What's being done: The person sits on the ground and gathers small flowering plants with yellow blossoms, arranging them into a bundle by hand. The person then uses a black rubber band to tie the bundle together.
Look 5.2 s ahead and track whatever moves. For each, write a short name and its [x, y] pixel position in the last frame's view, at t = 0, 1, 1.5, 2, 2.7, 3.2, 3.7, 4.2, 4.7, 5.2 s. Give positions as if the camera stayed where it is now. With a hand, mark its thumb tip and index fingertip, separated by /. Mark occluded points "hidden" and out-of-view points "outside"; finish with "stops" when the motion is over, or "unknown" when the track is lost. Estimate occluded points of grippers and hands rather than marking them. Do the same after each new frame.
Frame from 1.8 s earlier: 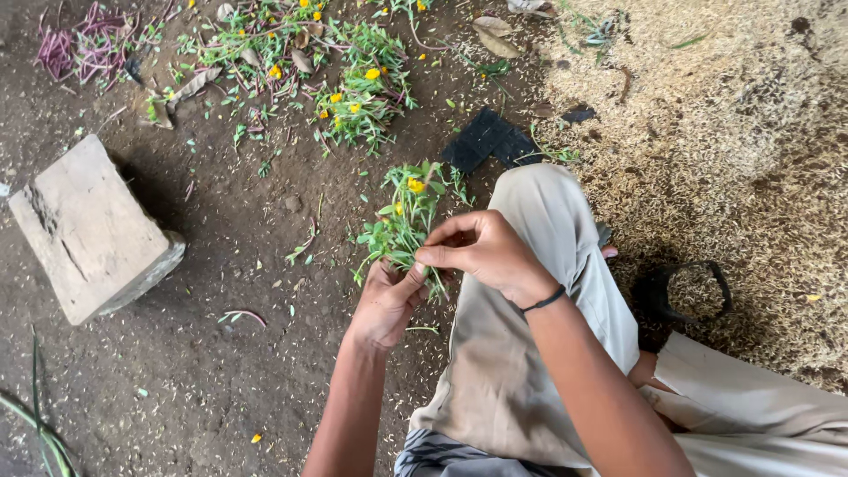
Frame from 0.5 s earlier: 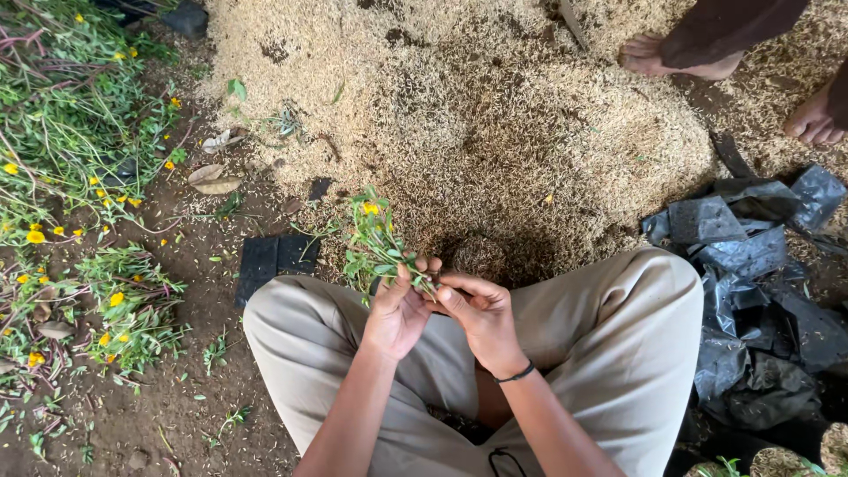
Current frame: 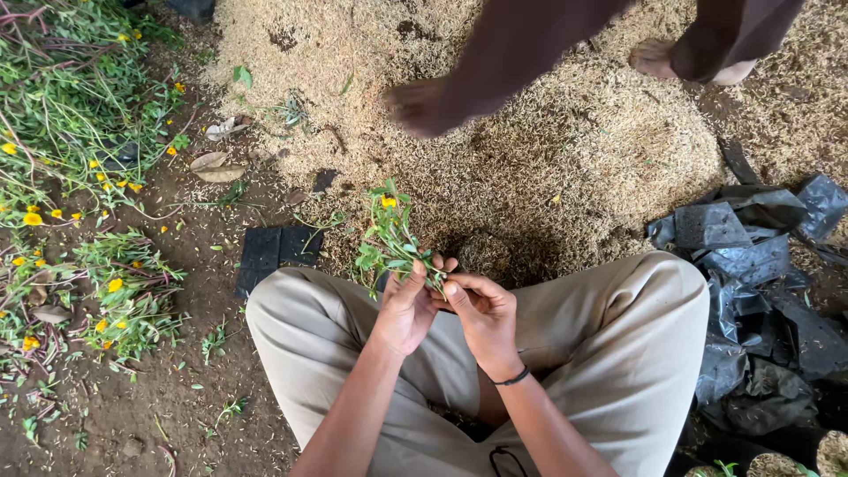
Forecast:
bundle of yellow-flowered cuttings: [395, 244] [415, 258] [397, 262] [399, 267] [445, 284] [197, 420] outside outside outside outside
left hand: [414, 266]/[428, 257] [444, 279]/[443, 259] [434, 268]/[433, 251] [437, 268]/[438, 261] [465, 295]/[467, 284] [222, 407]/[219, 395] outside outside outside outside
right hand: [452, 289]/[447, 278] [462, 279]/[460, 271] [456, 281]/[458, 270] [460, 280]/[464, 262] [490, 292]/[490, 275] [321, 306]/[322, 289] [270, 352]/[276, 341] outside outside outside

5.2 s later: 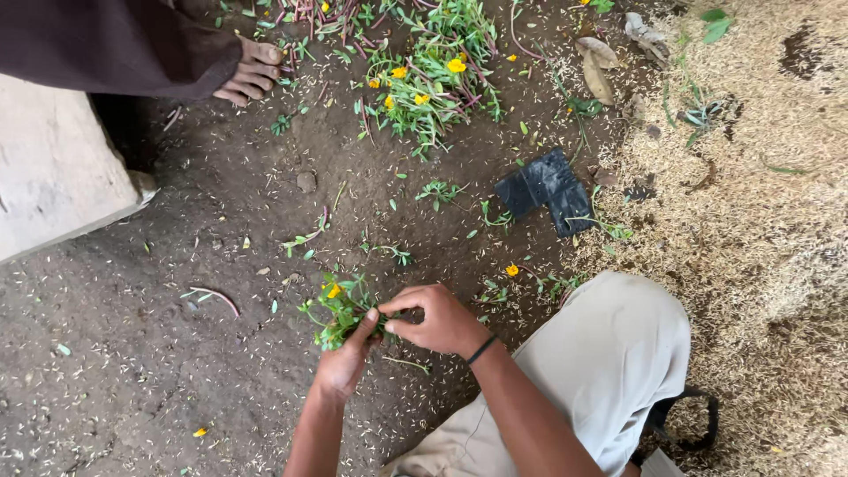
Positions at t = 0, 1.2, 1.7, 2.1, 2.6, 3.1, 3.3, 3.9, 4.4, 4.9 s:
bundle of yellow-flowered cuttings: [343, 310] [348, 341] [342, 322] [348, 342] [337, 352] [338, 329] [349, 314] [356, 298] [350, 302] [350, 312]
sprig with a yellow blossom: hidden hidden [454, 56] [401, 226] [426, 255] [453, 255] [423, 260] [374, 278] hidden hidden
left hand: [371, 315]/[373, 312] [373, 314]/[369, 312] [374, 321]/[369, 318] [380, 334]/[381, 338] [370, 348]/[372, 349] [373, 331]/[369, 333] [384, 319]/[376, 315] [386, 308]/[386, 300] [382, 307]/[385, 302] [386, 323]/[388, 313]
right hand: [391, 325]/[383, 311] [434, 95]/[442, 77] [456, 67]/[464, 60] [412, 234]/[421, 225] [435, 251]/[435, 247] [430, 271]/[426, 265] [431, 268]/[430, 260] [405, 302]/[401, 289] [392, 310]/[386, 303] [392, 318]/[395, 312]

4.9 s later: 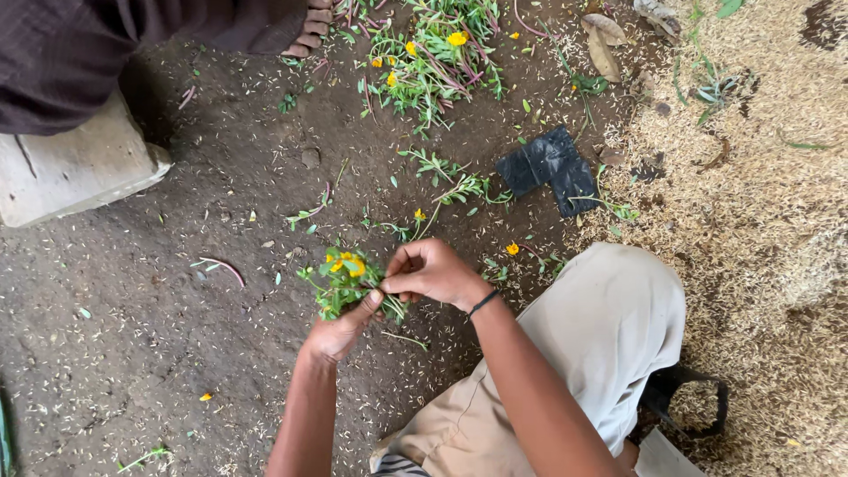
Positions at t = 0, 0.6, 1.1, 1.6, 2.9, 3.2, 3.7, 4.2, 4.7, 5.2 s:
bundle of yellow-flowered cuttings: [347, 282] [323, 292] [346, 289] [355, 288] [332, 311] [335, 308] [353, 270] [496, 282] [799, 424] [763, 422]
small green sprig with a bud: hidden hidden hidden hidden hidden [416, 246] [406, 247] [636, 298] outside hidden
left hand: [381, 295]/[384, 287] [353, 293]/[357, 286] [375, 292]/[380, 286] [380, 292]/[384, 285] [359, 306]/[358, 295] [361, 304]/[359, 294] [384, 268]/[382, 260] [553, 297]/[548, 278] outside/[814, 459] [755, 456]/[747, 430]
right hand: [386, 288]/[390, 284] [455, 260]/[459, 247] [442, 257]/[445, 249] [432, 264]/[431, 257] [440, 245]/[429, 222] [429, 246]/[429, 237] [427, 244]/[421, 231] [656, 326]/[660, 305] outside outside

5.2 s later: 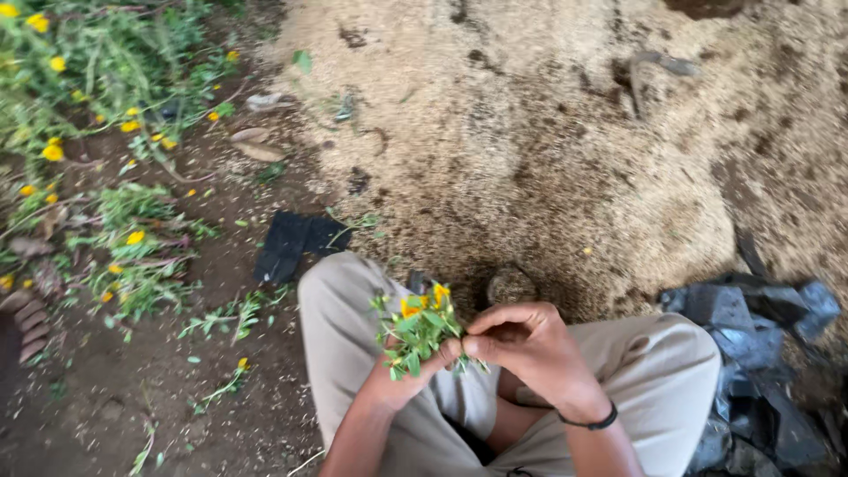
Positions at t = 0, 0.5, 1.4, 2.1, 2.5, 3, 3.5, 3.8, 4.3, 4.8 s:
bundle of yellow-flowered cuttings: [421, 331] outside outside outside outside outside outside outside [118, 451] [387, 294]
left hand: [458, 349]/[454, 334] [209, 475]/[206, 455] [193, 468]/[198, 461] outside outside outside outside outside [179, 419]/[178, 406] [429, 294]/[422, 271]
right hand: [469, 348]/[471, 336] [199, 391]/[208, 387] [172, 462]/[167, 458] [184, 404]/[174, 408] [154, 471]/[153, 473] outside [194, 388]/[202, 380] [169, 434]/[171, 431] [158, 414]/[139, 413] [458, 308]/[451, 299]

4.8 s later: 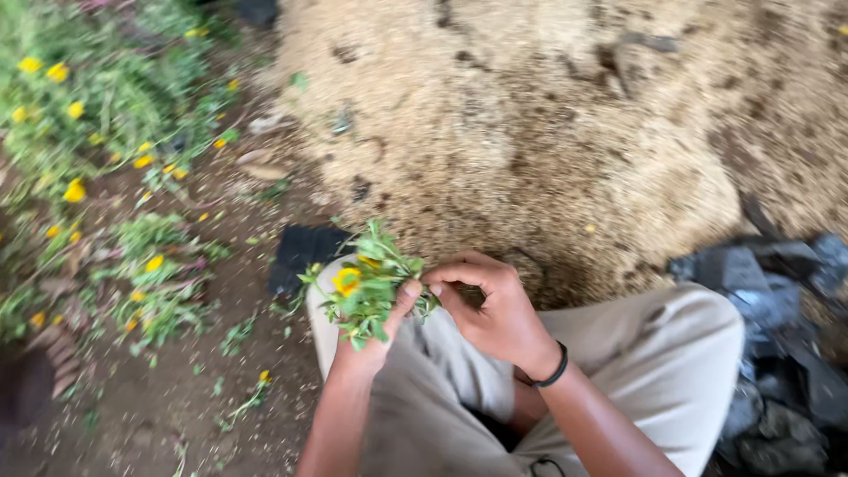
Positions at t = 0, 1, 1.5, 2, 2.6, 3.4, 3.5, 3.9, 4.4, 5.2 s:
bundle of yellow-flowered cuttings: [370, 286] [472, 216] [473, 224] [478, 227] [484, 229] [484, 236] [483, 236] [473, 232] [487, 239] [490, 240]
black polybag filled with soil and husks: [522, 272] [518, 261] [507, 262] [509, 264] [550, 255] [550, 255] [550, 255] [550, 255] [527, 255] [527, 258]
left hand: [412, 283]/[405, 263] [500, 220]/[492, 222] [497, 230]/[491, 222] [504, 232]/[496, 232] [507, 238]/[503, 240] [515, 249]/[508, 250] [516, 250]/[507, 250] [506, 237]/[492, 236] [513, 245]/[502, 240] [513, 242]/[503, 236]
right hand: [436, 290]/[427, 282] [507, 286]/[516, 254] [496, 291]/[510, 257] [498, 291]/[506, 270] [513, 264]/[516, 242] [512, 268]/[508, 257] [512, 268]/[508, 256] [527, 282]/[531, 263] [496, 294]/[508, 274] [490, 285]/[504, 266]

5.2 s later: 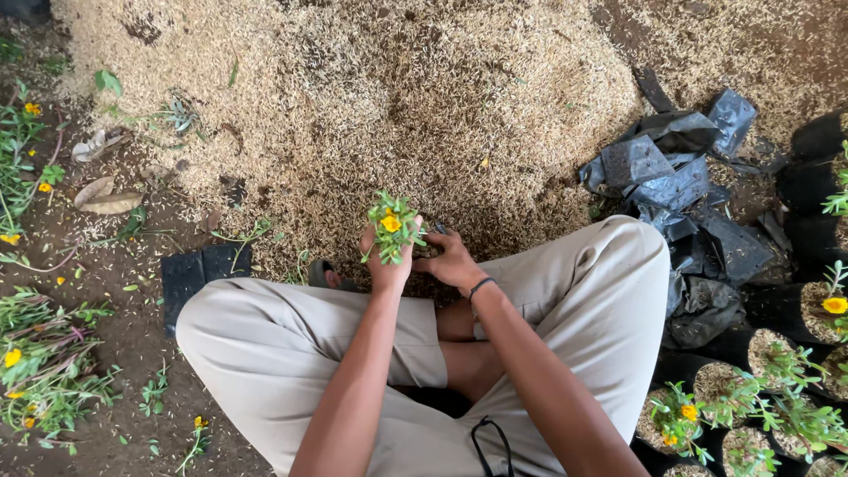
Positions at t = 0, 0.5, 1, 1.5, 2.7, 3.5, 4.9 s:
bundle of yellow-flowered cuttings: [394, 227] [396, 231] [414, 230] [410, 223] [426, 234] stops
left hand: [419, 222]/[408, 217] [420, 224]/[408, 215] [415, 235]/[414, 220] [416, 231]/[412, 221] [421, 241]/[422, 235] [423, 239]/[421, 233] [424, 248]/[416, 239]
right hand: [416, 266]/[429, 238] [417, 268]/[430, 234] [426, 265]/[433, 242] [427, 278]/[425, 239] [425, 275]/[421, 246] [423, 275]/[431, 253] [421, 295]/[430, 254]

